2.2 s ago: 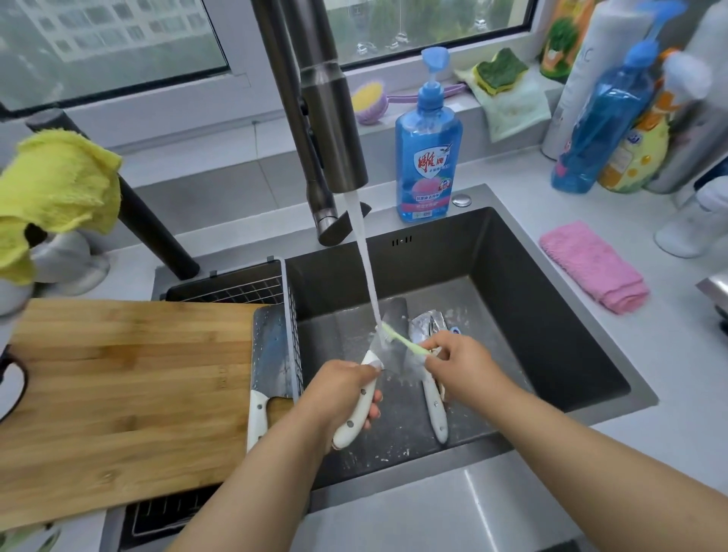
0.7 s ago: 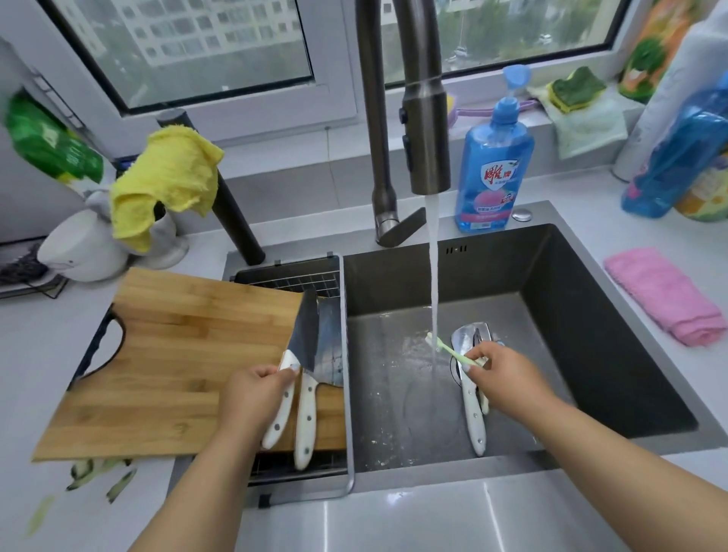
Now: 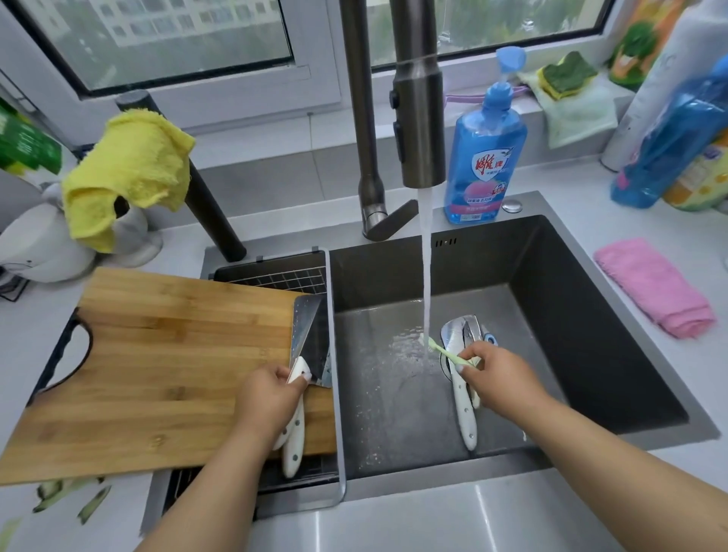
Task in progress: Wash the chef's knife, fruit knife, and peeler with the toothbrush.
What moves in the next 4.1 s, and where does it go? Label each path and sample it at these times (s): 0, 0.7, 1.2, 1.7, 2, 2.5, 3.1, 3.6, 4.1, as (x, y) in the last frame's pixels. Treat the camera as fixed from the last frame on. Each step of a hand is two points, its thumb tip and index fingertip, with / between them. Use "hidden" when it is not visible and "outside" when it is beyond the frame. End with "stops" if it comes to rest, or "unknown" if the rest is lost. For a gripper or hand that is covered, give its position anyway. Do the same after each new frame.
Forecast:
light green toothbrush: (450, 355) (453, 358) (475, 351) (499, 347) (507, 347) (504, 344) (503, 348) (495, 351) (470, 357)
white-handled chef's knife: (303, 363) (317, 373) (318, 376) stops
small white-handled cleaver: (456, 376) (456, 376) (456, 376) (456, 376) (461, 373) (460, 376) (421, 372) (384, 357) (424, 373)
left hand: (307, 372)/(296, 380) (322, 380)/(310, 394) (370, 322)/(373, 339) (459, 376)/(454, 384) (470, 385)/(459, 385) (474, 385)/(464, 388) (419, 379)/(404, 384) (384, 371)/(364, 365) (431, 397)/(411, 389)
right hand: (457, 365)/(459, 368) (460, 368)/(462, 370) (485, 363)/(485, 366) (507, 355)/(504, 354) (512, 354)/(512, 355) (511, 352)/(512, 354) (511, 357)/(509, 359) (502, 360)/(504, 361) (483, 372)/(479, 370)

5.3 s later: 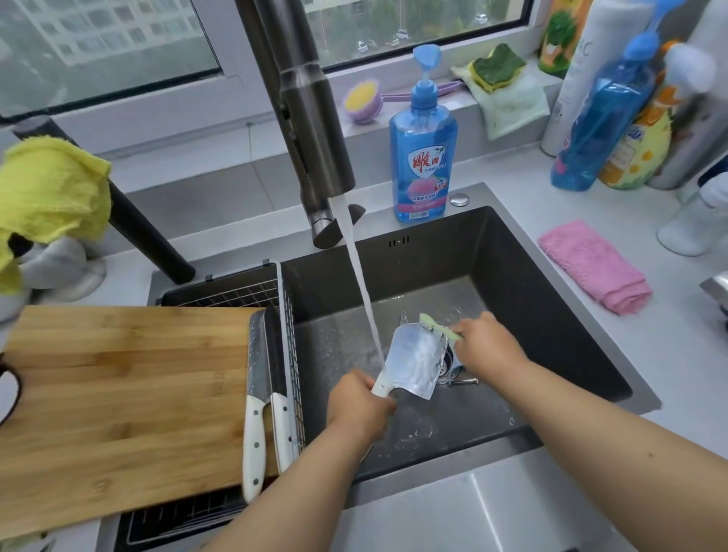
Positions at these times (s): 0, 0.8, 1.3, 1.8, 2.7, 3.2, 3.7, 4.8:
light green toothbrush: (446, 331) (434, 324) (413, 370) (412, 357) (425, 332) (433, 335) (420, 353) (430, 336)
small white-handled cleaver: (388, 378) (377, 377) (396, 371) (408, 370) (398, 362) (394, 364) (385, 364) (375, 370)
left hand: (388, 401)/(378, 393) (376, 393)/(372, 401) (403, 395)/(408, 388) (406, 398)/(418, 383) (399, 389)/(407, 375) (395, 389)/(400, 375) (386, 394)/(390, 379) (378, 408)/(368, 395)
right hand: (468, 342)/(453, 337) (451, 334)/(441, 333) (434, 382)/(430, 378) (434, 364)/(428, 364) (444, 343)/(440, 346) (453, 347)/(449, 350) (443, 364)/(443, 369) (446, 345)/(441, 346)

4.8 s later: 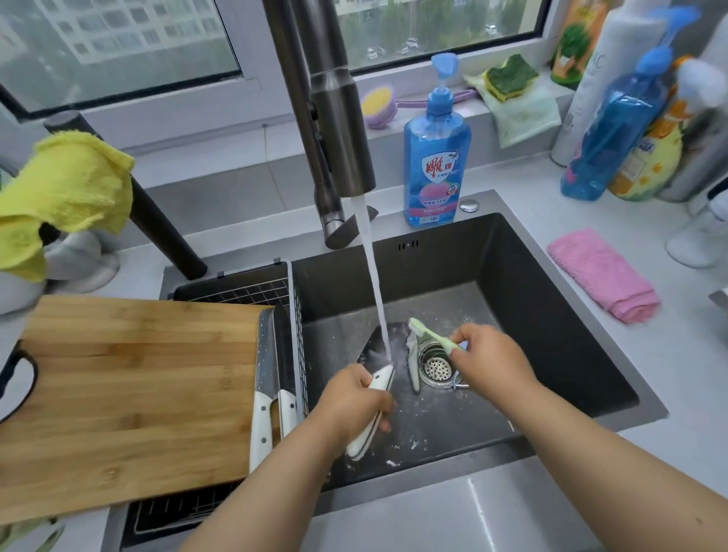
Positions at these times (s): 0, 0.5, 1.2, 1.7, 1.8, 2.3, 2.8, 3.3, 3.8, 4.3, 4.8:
light green toothbrush: (438, 338) (419, 358) (388, 354) (384, 360) (387, 361) (392, 365) (416, 364) (458, 345) (469, 345) (459, 343) (422, 352)
small white-handled cleaver: (382, 370) (349, 348) (206, 362) (222, 369) (228, 369) (250, 373) (253, 370) (254, 376) stops
small pale fruit knife: (413, 354) (413, 354) (413, 354) (413, 354) (413, 354) (413, 354) (413, 354) (413, 354) (414, 343) (408, 343) (388, 350)
left hand: (385, 407)/(376, 394) (369, 372)/(358, 372) (209, 385)/(205, 367) (226, 395)/(212, 376) (231, 394)/(219, 376) (248, 394)/(243, 383) (249, 370)/(237, 362) (401, 338)/(407, 349) (428, 369)/(410, 376) (417, 373)/(408, 379) (381, 369)/(394, 382)
right hand: (454, 348)/(449, 349) (434, 368)/(432, 372) (402, 362)/(402, 365) (401, 371)/(399, 377) (402, 371)/(402, 377) (407, 374)/(408, 377) (428, 372)/(429, 373) (467, 354)/(468, 354) (478, 350)/(478, 348) (468, 349)/(468, 346) (437, 358)/(437, 359)

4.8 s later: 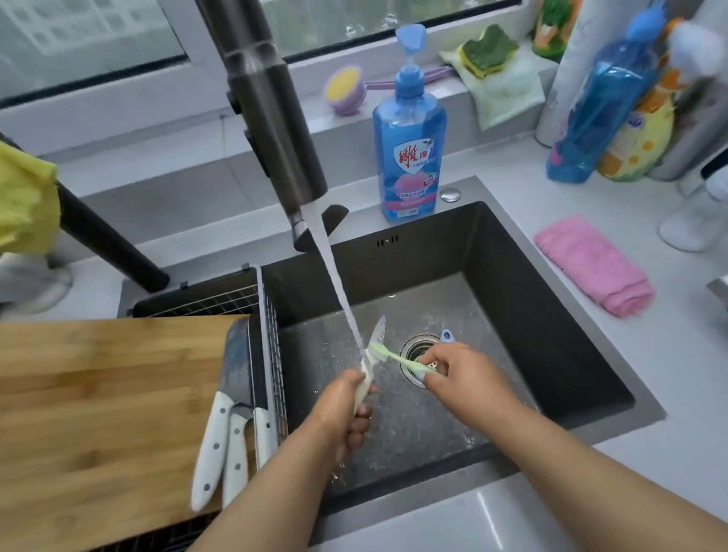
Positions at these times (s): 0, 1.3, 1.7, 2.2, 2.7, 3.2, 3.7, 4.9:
light green toothbrush: (404, 361) (407, 370) (420, 356) (421, 350) (415, 349) (415, 342) (396, 354) (374, 348)
small pale fruit knife: (369, 360) (370, 360) (372, 362) (371, 359) (369, 352) (365, 350) (355, 351) (208, 372)
left hand: (362, 380)/(375, 394) (354, 387)/(350, 391) (359, 381)/(352, 385) (359, 378)/(351, 379) (354, 370)/(349, 378) (343, 345)/(369, 389) (305, 332)/(364, 383) (200, 396)/(205, 423)
right hand: (420, 367)/(420, 367) (419, 381)/(415, 374) (432, 367)/(430, 358) (433, 362)/(431, 354) (429, 360)/(426, 352) (425, 353)/(422, 341) (404, 361)/(402, 350) (389, 355)/(384, 345)

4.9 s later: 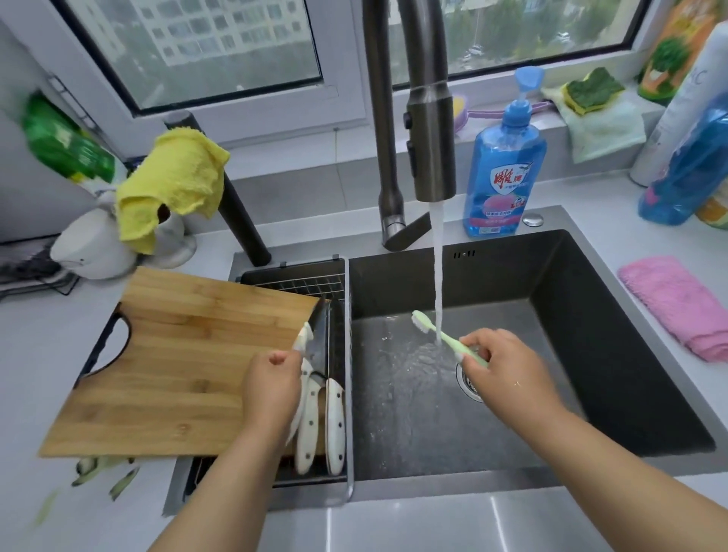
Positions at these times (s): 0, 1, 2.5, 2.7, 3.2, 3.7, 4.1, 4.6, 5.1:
light green toothbrush: (450, 341) (462, 350) (567, 342) (562, 342) (533, 365) (476, 373) (477, 370) (478, 354) (483, 351)
small pale fruit knife: (305, 335) (299, 352) hidden (291, 373) stops
light blue peeler: hidden hidden (505, 363) (503, 367) (442, 387) (407, 356) (411, 355) (423, 346) (429, 351)
left hand: (298, 352)/(302, 374) (277, 337)/(275, 347) (511, 377)/(507, 381) (498, 373)/(508, 366) (447, 389)/(450, 386) (399, 355)/(414, 347) (405, 351)/(423, 347) (420, 336)/(430, 330) (425, 327)/(442, 338)
right hand: (464, 350)/(459, 341) (471, 360)/(470, 356) (574, 347)/(574, 345) (569, 349)/(570, 347) (543, 377)/(540, 372) (487, 386)/(481, 375) (485, 381)/(481, 370) (484, 365)/(480, 355) (493, 358)/(489, 350)

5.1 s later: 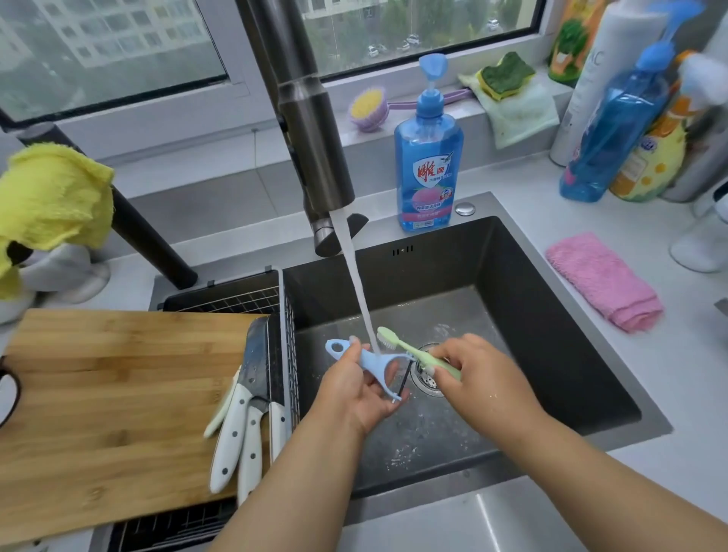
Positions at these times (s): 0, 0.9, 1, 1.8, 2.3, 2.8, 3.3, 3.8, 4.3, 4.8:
light green toothbrush: (420, 354) (407, 361) (405, 371) (419, 381) (414, 381) (423, 368) (399, 369) (372, 354) (368, 342) (390, 328)
light blue peeler: (369, 361) (374, 358) (361, 355) (349, 346) (348, 346) (347, 342) (261, 346) (209, 380) (211, 372) (208, 382)
left hand: (363, 335)/(382, 343) (356, 326)/(390, 335) (342, 322)/(375, 329) (335, 322)/(356, 321) (334, 324)/(352, 322) (329, 308)/(354, 318) (259, 343)/(263, 340) (207, 388)/(205, 380) (217, 377)/(215, 367) (333, 248)/(357, 261)
right hand: (430, 360)/(426, 352) (412, 366)/(408, 366) (418, 376)/(416, 374) (429, 385)/(423, 375) (427, 386)/(421, 381) (431, 372)/(428, 368) (410, 374)/(408, 370) (384, 358)/(385, 359) (381, 347)/(383, 352) (402, 338)/(397, 334)

